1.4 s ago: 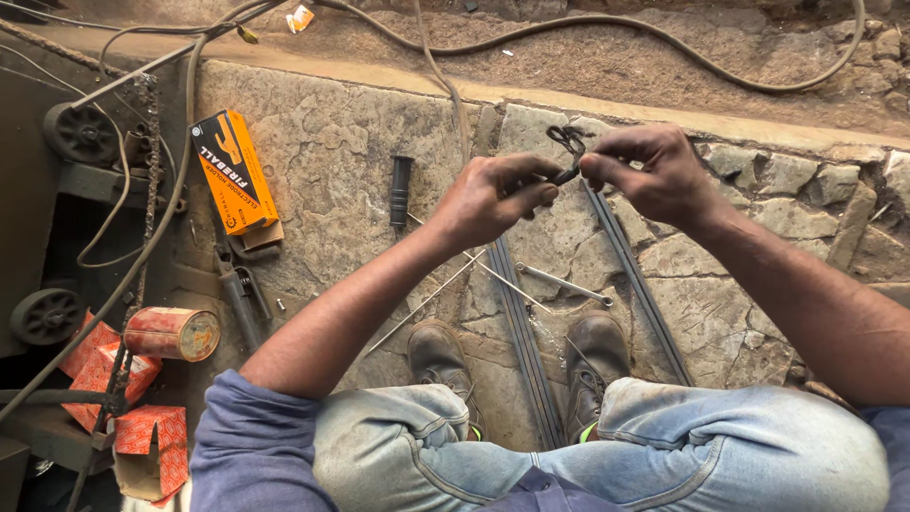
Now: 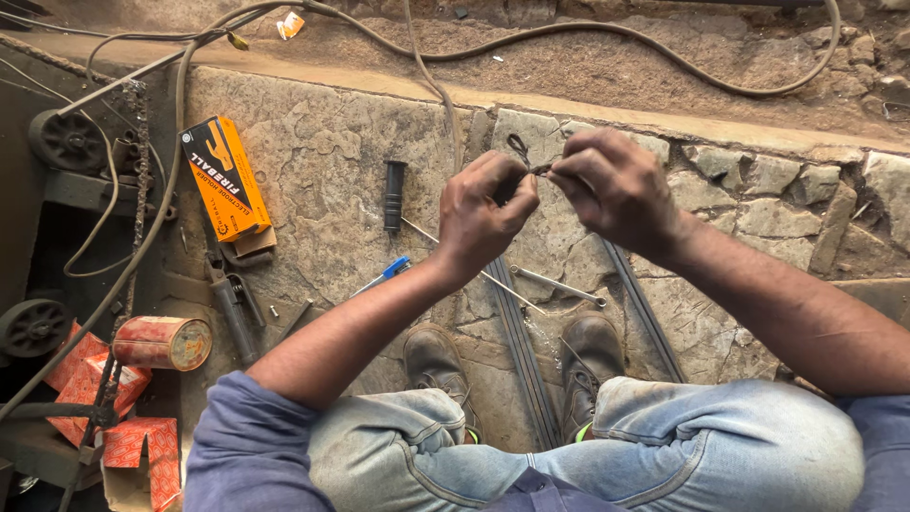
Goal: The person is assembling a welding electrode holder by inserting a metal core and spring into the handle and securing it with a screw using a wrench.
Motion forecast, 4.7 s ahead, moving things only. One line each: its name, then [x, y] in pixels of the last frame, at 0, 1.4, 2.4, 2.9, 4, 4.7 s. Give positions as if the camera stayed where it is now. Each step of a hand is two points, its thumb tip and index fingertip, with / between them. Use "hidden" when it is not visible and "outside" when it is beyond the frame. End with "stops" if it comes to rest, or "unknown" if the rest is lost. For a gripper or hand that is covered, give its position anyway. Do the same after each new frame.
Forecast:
thick grey welding cable: [542, 169] [533, 107] [578, 256] [505, 295] [492, 281] [483, 307]
blue-tipped electrode holder clamp: [395, 267] hidden [401, 279] [407, 269] [401, 267] [417, 281]
left hand: [531, 178]/[525, 188] [531, 144]/[524, 124] [420, 300]/[413, 288] [411, 274]/[438, 267] [432, 295]/[431, 266] [445, 306]/[423, 289]
right hand: [549, 177]/[563, 166] [559, 139]/[517, 142] [567, 284]/[562, 273] [498, 309]/[489, 302] [487, 285]/[485, 279] [473, 317]/[466, 302]

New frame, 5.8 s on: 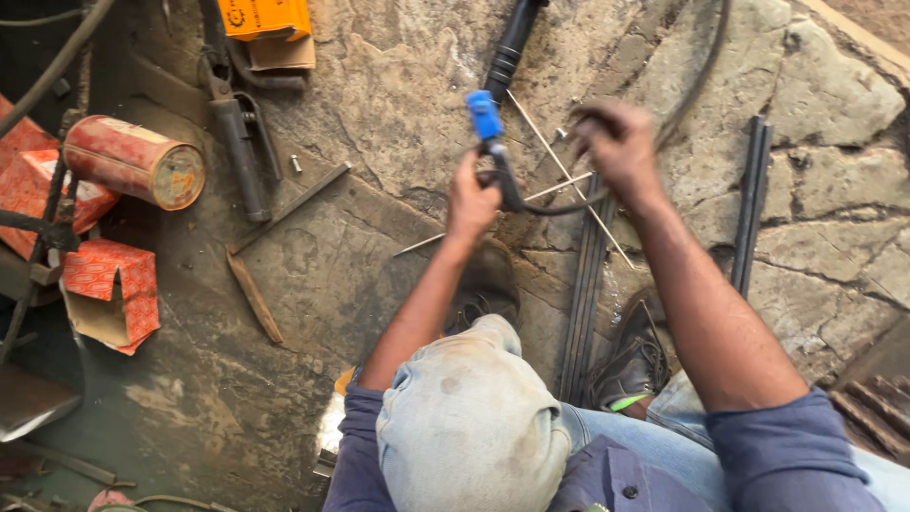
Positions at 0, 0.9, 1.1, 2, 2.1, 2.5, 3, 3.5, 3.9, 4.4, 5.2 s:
thick grey welding cable: [557, 210] [581, 174] [578, 173] [576, 171] [576, 168] [575, 169] [585, 181] [567, 190] [512, 210] [593, 132] [616, 92]
blue-tipped electrode holder clamp: [492, 142] [457, 145] [458, 140] [553, 117] [571, 106] [569, 92] [493, 126] [473, 148] [444, 157] [458, 152] [458, 152]
black plastic handle sleeve: [512, 46] [512, 46] [512, 46] [512, 46] [512, 46] [512, 46] [512, 46] [512, 46] [512, 46] [512, 46] [546, 20]
small metal clamping plate: [583, 128] [488, 170] [485, 169] hidden hidden hidden hidden hidden hidden hidden hidden
left hand: [502, 175]/[490, 141] [473, 170]/[448, 140] [474, 173]/[447, 139] [467, 176]/[438, 130] [470, 178]/[440, 132] [482, 183]/[451, 129] [481, 187]/[471, 144] [469, 184]/[455, 154] [445, 167]/[429, 154] [500, 85]/[466, 50] [493, 19]/outside
right hand: [586, 129]/[579, 111] [491, 173]/[494, 164] [491, 172]/[493, 166] [485, 170]/[499, 150] [485, 173]/[495, 152] [490, 172]/[494, 162] [495, 176]/[495, 169] [488, 188]/[490, 171] [520, 216]/[504, 194] [604, 156]/[596, 108] [616, 115]/[601, 80]

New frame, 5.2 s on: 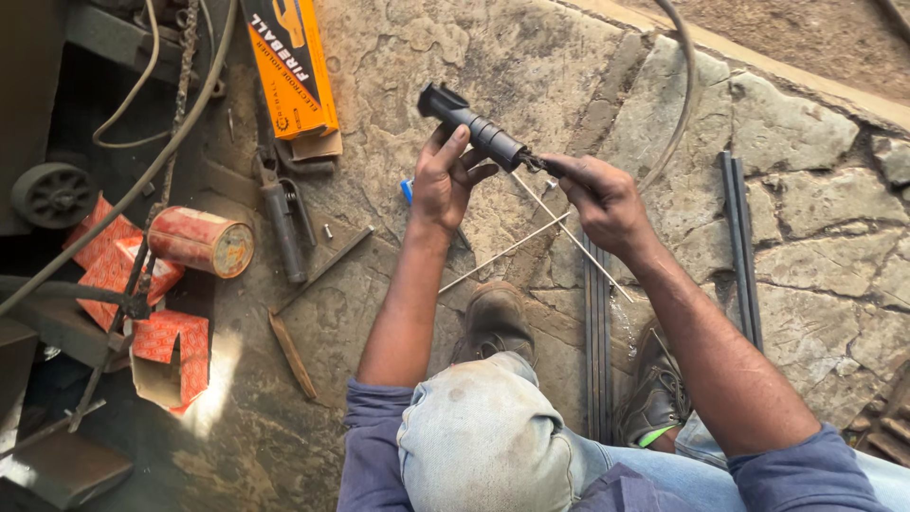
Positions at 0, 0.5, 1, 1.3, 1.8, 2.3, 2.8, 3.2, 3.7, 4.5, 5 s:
thick grey welding cable: [557, 168] [544, 172] [577, 152] [558, 162] [477, 146] [557, 180] [570, 187] [572, 204] [579, 205] [551, 217] [558, 217]
blue-tipped electrode holder clamp: [409, 192] [409, 192] [409, 192] [409, 192] [409, 192] [409, 192] [409, 192] [425, 206] [423, 197] [470, 180] [487, 179]
black plastic handle sleeve: [473, 128] [478, 133] [499, 144] [462, 139] [533, 165] [627, 170] [631, 181] stops
left hand: [462, 129]/[466, 116] [475, 138]/[470, 121] [491, 162]/[488, 129] [466, 156]/[467, 125] [497, 178]/[503, 142] [528, 180]/[535, 170] [530, 215]/[526, 184] [468, 210]/[411, 198] [447, 187]/[454, 171] [471, 184]/[483, 174] [491, 182]/[483, 178]
right hand: [562, 184]/[544, 161] [556, 181]/[560, 148] [565, 169]/[582, 118] [587, 164]/[580, 145] [559, 193]/[561, 158] [657, 174]/[637, 151] [562, 204]/[549, 176] [567, 198]/[562, 203] [574, 197]/[568, 197] [540, 226]/[543, 219] [537, 220]/[543, 214]

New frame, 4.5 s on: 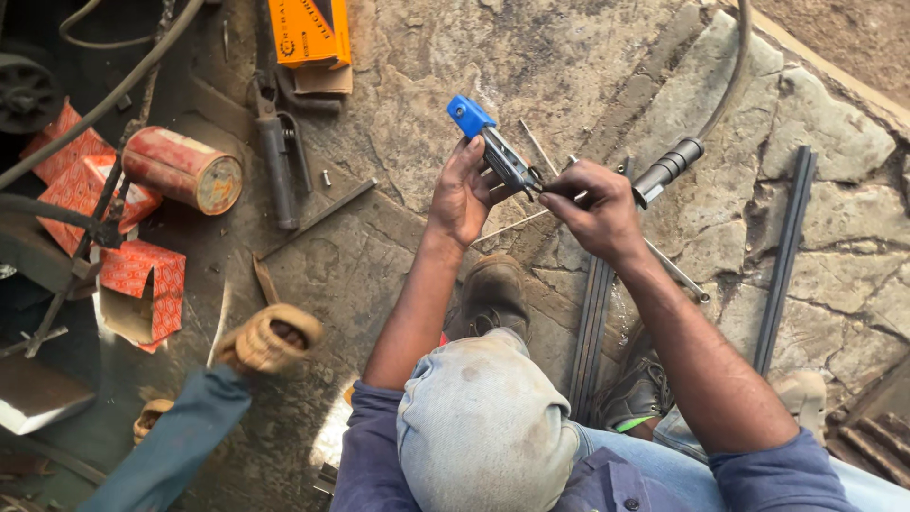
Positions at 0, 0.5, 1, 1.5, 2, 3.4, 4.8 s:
thick grey welding cable: [557, 191] [564, 191] [564, 194] [578, 191] [534, 226] [523, 210] [559, 212]
blue-tipped electrode holder clamp: [491, 142] [507, 143] [504, 149] [530, 141] [505, 171] [460, 177] [468, 185]
small metal clamping plate: hidden hidden hidden [448, 202] [448, 202] [530, 242] [496, 209]
left hand: [474, 141]/[488, 131] [497, 141]/[486, 135] [503, 153]/[495, 146] [526, 177]/[525, 148] [506, 207]/[503, 188] [466, 198]/[462, 188] [476, 217]/[468, 205]
right hand: [544, 200]/[548, 192] [541, 191]/[548, 186] [547, 194]/[552, 188] [547, 194]/[553, 173] [546, 196]/[544, 182] [495, 245]/[493, 237] [487, 222]/[493, 205]

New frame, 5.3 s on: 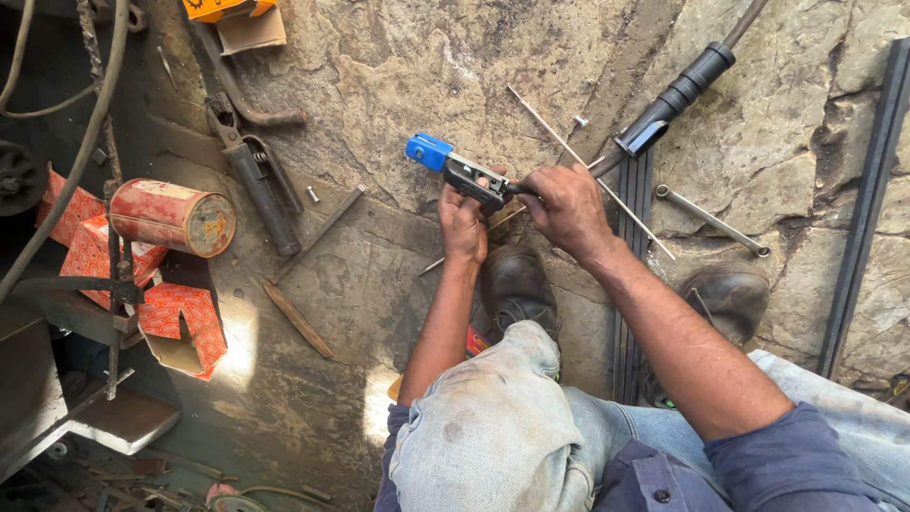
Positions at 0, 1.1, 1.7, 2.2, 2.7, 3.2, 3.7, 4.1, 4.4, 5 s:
thick grey welding cable: [528, 189] [544, 189] [566, 232] [570, 232] [605, 174] [614, 196] [645, 189] [643, 186] [627, 242] [585, 217]
blue-tipped electrode holder clamp: [456, 169] [449, 156] [447, 182] [453, 208] [442, 228] [492, 234] [614, 182] [612, 169] [601, 170] [504, 156]
small silver screw: [579, 122] [579, 122] [579, 122] [558, 163] [535, 209] [524, 256] hidden hidden hidden [539, 208]
left hand: [482, 183]/[479, 171] [481, 173]/[467, 143] [459, 210]/[474, 168] [455, 207]/[472, 196] [457, 241]/[455, 222] [489, 241]/[530, 233] [607, 241]/[611, 178] [617, 218]/[612, 164] [609, 220]/[598, 162] [534, 186]/[520, 151]
right hand: [523, 199]/[524, 189] [563, 163]/[553, 149] [566, 118]/[560, 100] [559, 148]/[562, 142] [535, 247]/[530, 231] [540, 275]/[535, 258] [632, 207]/[630, 211] [647, 191]/[637, 195] [628, 194]/[618, 193] [635, 200]/[626, 189]

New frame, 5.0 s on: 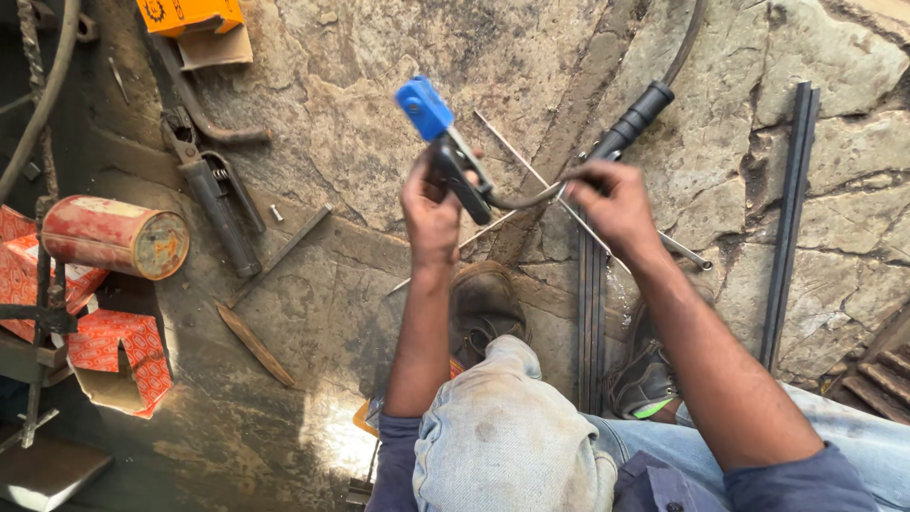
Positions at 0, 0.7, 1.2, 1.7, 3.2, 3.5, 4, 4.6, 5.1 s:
thick grey welding cable: [526, 202] [498, 203] [504, 219] [486, 206] [484, 223] [483, 223] [516, 212] [503, 217] [505, 212]
blue-tipped electrode holder clamp: [448, 145] [423, 159] [417, 172] [410, 179] [404, 197] [407, 198] [408, 199] [401, 199] [400, 198]
thin welding rod: [555, 192] [495, 139] [530, 75] [485, 193] [626, 138] [637, 249] [629, 293] [566, 340] [610, 316]
small silver screw: [485, 189] [472, 195] [467, 201] hidden hidden hidden hidden hidden hidden
left hand: [477, 174]/[462, 142] [453, 184]/[428, 150] [445, 191]/[423, 165] [440, 196]/[415, 173] [441, 220]/[413, 193] [445, 220]/[405, 189] [446, 219]/[410, 191] [440, 221]/[410, 195] [442, 215]/[403, 189]
right hand: [567, 191]/[559, 182] [510, 145]/[513, 149] [548, 120]/[537, 124] [474, 216]/[480, 189] [527, 198]/[514, 202] [500, 223]/[492, 213] [489, 240]/[483, 227] [469, 251]/[462, 235] [479, 242]/[470, 225]

